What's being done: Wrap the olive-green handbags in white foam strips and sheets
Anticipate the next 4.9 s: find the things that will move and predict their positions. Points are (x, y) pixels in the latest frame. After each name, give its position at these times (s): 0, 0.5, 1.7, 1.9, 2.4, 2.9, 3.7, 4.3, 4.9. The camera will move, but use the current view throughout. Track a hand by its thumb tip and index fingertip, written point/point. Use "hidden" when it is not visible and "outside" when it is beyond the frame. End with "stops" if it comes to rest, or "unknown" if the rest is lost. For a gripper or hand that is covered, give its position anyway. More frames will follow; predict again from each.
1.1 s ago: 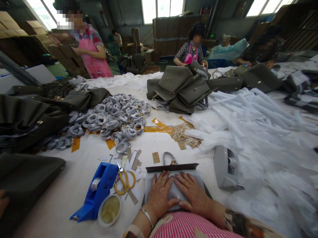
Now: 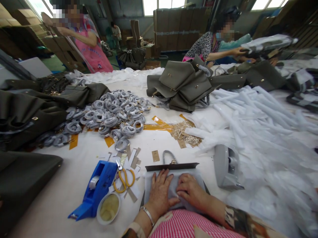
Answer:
white foam sheet: (175, 189) (174, 189) (175, 189) (175, 190) (175, 189) (178, 192) (172, 200) (173, 199) (184, 197)
left hand: (177, 203)/(173, 176) (177, 204)/(173, 177) (177, 203)/(174, 177) (178, 204)/(174, 177) (179, 203)/(174, 176) (180, 205)/(175, 178) (162, 204)/(163, 198) (167, 201)/(171, 200) (180, 200)/(180, 189)
right hand: (178, 192)/(178, 195) (177, 189)/(176, 193) (174, 202)/(175, 203) (177, 202)/(174, 199) (186, 209)/(177, 203) (175, 168)/(171, 162) (178, 207)/(175, 201) (179, 200)/(177, 198) (198, 190)/(196, 186)

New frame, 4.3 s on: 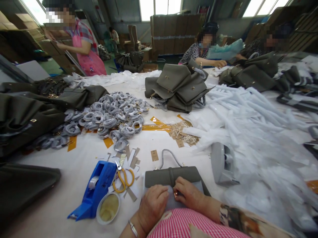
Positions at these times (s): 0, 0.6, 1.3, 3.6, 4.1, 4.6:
white foam sheet: (171, 196) (182, 194) (174, 193) hidden hidden (176, 200)
left hand: (166, 198)/(170, 196) (179, 196)/(179, 186) (176, 201)/(178, 181) unknown
right hand: (177, 198)/(175, 195) (196, 187)/(194, 183) (177, 194)/(176, 193) unknown

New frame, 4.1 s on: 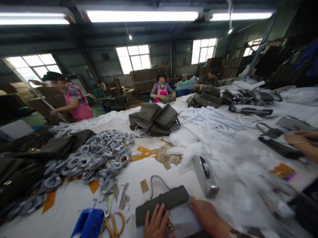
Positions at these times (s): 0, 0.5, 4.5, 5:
rolled white foam tube: hidden hidden (192, 133) (188, 174)

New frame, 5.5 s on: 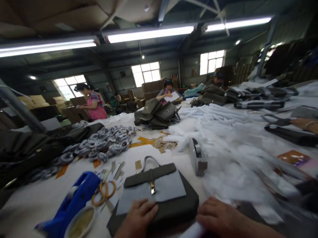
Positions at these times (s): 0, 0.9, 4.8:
right hand: (206, 230)/(199, 232) (195, 211)/(196, 216) (182, 180)/(183, 189)

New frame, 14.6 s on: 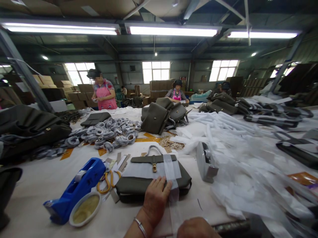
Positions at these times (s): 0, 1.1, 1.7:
right hand: (180, 236)/(176, 235) (180, 193)/(182, 199) (178, 190)/(171, 185)

